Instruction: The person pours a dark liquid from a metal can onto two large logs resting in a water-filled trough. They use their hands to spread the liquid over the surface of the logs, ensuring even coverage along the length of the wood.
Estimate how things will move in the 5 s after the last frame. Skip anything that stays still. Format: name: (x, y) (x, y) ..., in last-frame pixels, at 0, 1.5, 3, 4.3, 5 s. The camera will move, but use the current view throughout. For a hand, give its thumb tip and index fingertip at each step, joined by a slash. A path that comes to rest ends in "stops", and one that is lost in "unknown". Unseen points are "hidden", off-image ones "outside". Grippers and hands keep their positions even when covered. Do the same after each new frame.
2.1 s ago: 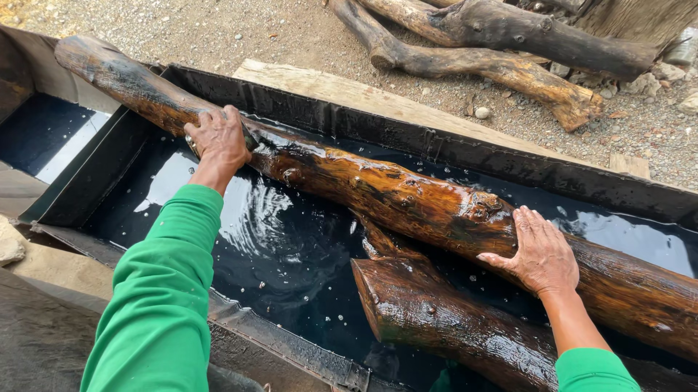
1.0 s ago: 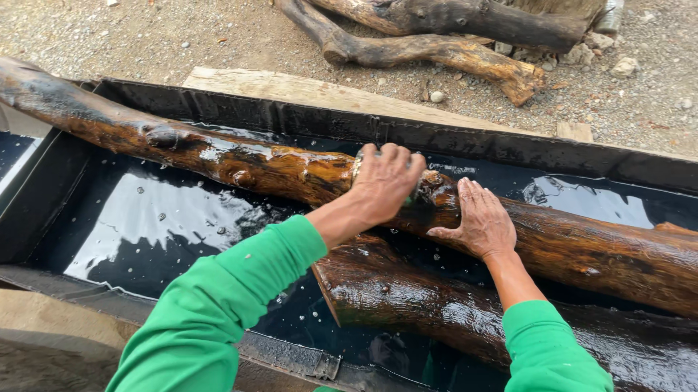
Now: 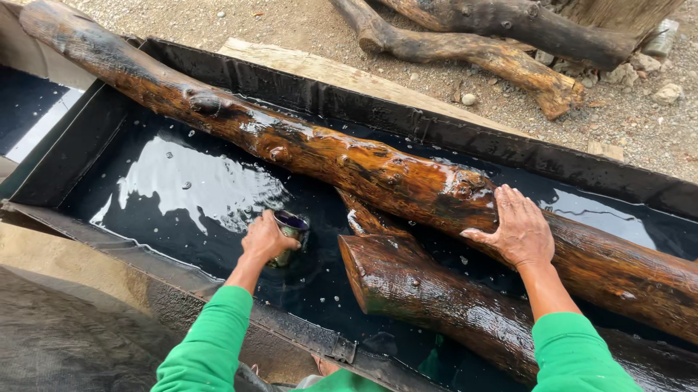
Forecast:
metal tin can: (286, 236) (301, 241) (545, 229) (397, 164) (280, 141)
left hand: (301, 245)/(271, 216) (315, 262)/(286, 220) (535, 259)/(537, 193) (405, 194)/(390, 143) (307, 135)/(298, 84)
right hand: (464, 234)/(502, 185) (459, 233)/(500, 186) (563, 277)/(630, 226) (558, 276)/(619, 226) (552, 276)/(610, 227)

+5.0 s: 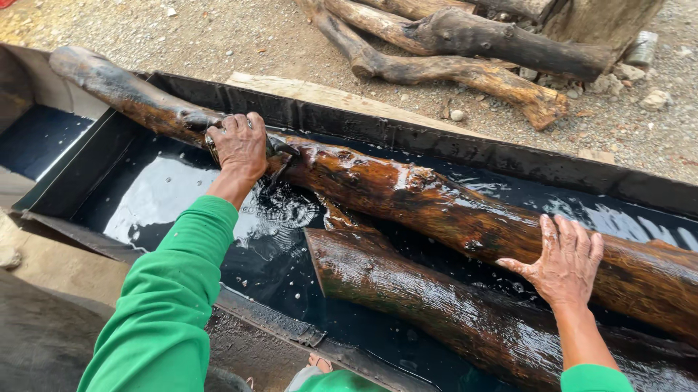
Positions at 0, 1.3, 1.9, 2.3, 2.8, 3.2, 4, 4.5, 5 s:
metal tin can: (238, 147) (251, 247) (240, 233) (224, 224) (218, 221) (218, 208) (268, 158) (242, 151) (240, 141)
left hand: (264, 142)/(250, 98) (255, 230)/(241, 258) (239, 223)/(231, 248) (231, 230)/(223, 226) (220, 233)/(214, 234) (217, 226)/(213, 226) (128, 220)/(122, 207) (137, 102)/(123, 68) (136, 93)/(135, 74)
right hand: (497, 265)/(544, 215) (313, 254)/(338, 236) (315, 257)/(334, 238) (332, 260)/(348, 239) (225, 265)/(254, 227) (212, 221)/(237, 204) (252, 172)/(282, 145) (227, 163)/(254, 129) (230, 159)/(250, 120)

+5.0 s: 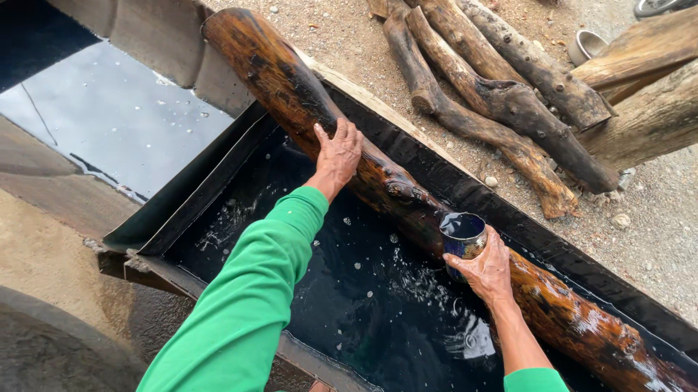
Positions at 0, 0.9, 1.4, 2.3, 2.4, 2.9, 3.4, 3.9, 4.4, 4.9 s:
metal tin can: (464, 242) (419, 191) (407, 173) (367, 141) (360, 133) (339, 94) (327, 71) (322, 77) (324, 75) (322, 64)
left hand: (360, 139)/(365, 112) (347, 145)/(364, 114) (344, 146)/(363, 114) (299, 132)/(312, 57) (294, 127)/(309, 52) (284, 122)/(300, 50) (282, 120)/(289, 36) stops
right hand: (443, 257)/(481, 222) (403, 214)/(441, 170) (396, 200)/(432, 152) (357, 170)/(390, 116) (351, 162)/(380, 108) (332, 124)/(359, 66) (323, 106)/(345, 43) (320, 114)/(342, 54) (323, 112)/(344, 50) (316, 101)/(340, 36)

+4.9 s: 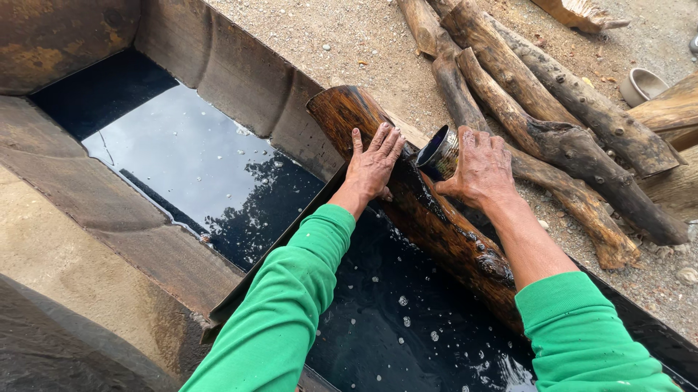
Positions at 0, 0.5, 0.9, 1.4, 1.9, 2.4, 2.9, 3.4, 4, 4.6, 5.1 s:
metal tin can: (441, 154) (449, 175) (469, 207) (484, 236) (431, 347) (415, 350) (393, 345) (438, 255) (448, 188) (446, 183) (461, 195)
left hand: (392, 204)/(412, 127) (393, 205)/(419, 133) (393, 204)/(419, 134) (394, 206)/(420, 134) (391, 207)/(416, 138) (392, 209)/(416, 140) (392, 207)/(416, 140) (393, 205)/(416, 141) (392, 170)/(421, 136) (396, 186)/(418, 139) (394, 200)/(418, 141)
right hand: (430, 188)/(463, 127) (448, 209)/(467, 150) (471, 238)/(484, 184) (482, 271)/(496, 211) (424, 375)/(452, 327) (414, 374)/(424, 324) (378, 367)/(404, 320) (417, 279)/(457, 241) (431, 212)/(472, 165) (435, 213)/(471, 160) (452, 226)/(488, 172)

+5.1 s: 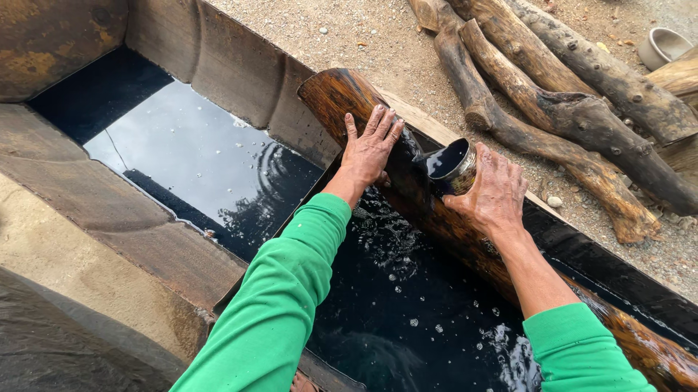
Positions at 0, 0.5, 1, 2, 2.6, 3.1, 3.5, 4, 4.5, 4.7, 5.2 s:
metal tin can: (454, 170) (491, 209) (533, 262) (506, 344) (444, 366) (448, 375) (443, 370) (444, 376) (488, 351) (503, 316) (537, 329)
left hand: (386, 180)/(406, 116) (388, 185)/(408, 114) (389, 191)/(411, 115) (389, 189)/(409, 113) (444, 391)/(436, 364) (447, 379)/(443, 369) (446, 371)/(440, 361) (442, 376)/(428, 365) (494, 359)/(479, 349) (515, 328)/(500, 315) (553, 337)/(542, 321)
right hand: (446, 202)/(480, 143) (484, 242)/(515, 187) (526, 295)/(555, 240) (486, 370)/(541, 336) (422, 389)/(465, 353) outside/(479, 366) outside outside outside outside outside

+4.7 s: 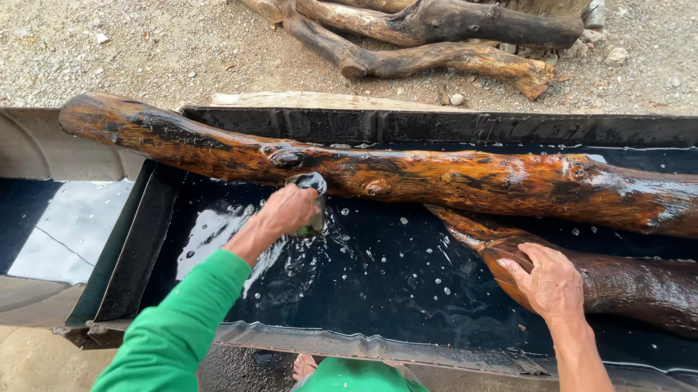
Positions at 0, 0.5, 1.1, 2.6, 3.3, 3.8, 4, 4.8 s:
metal tin can: (309, 203) (339, 197) (401, 201) (417, 192) (488, 195) (412, 247) (387, 269) (386, 287)
left hand: (322, 206)/(308, 204) (354, 197)/(342, 189) (423, 196)/(407, 185) (436, 175)/(430, 174) (513, 184)/(511, 179) (425, 243)/(408, 240) (394, 273)/(383, 278) (376, 282)/(371, 287)

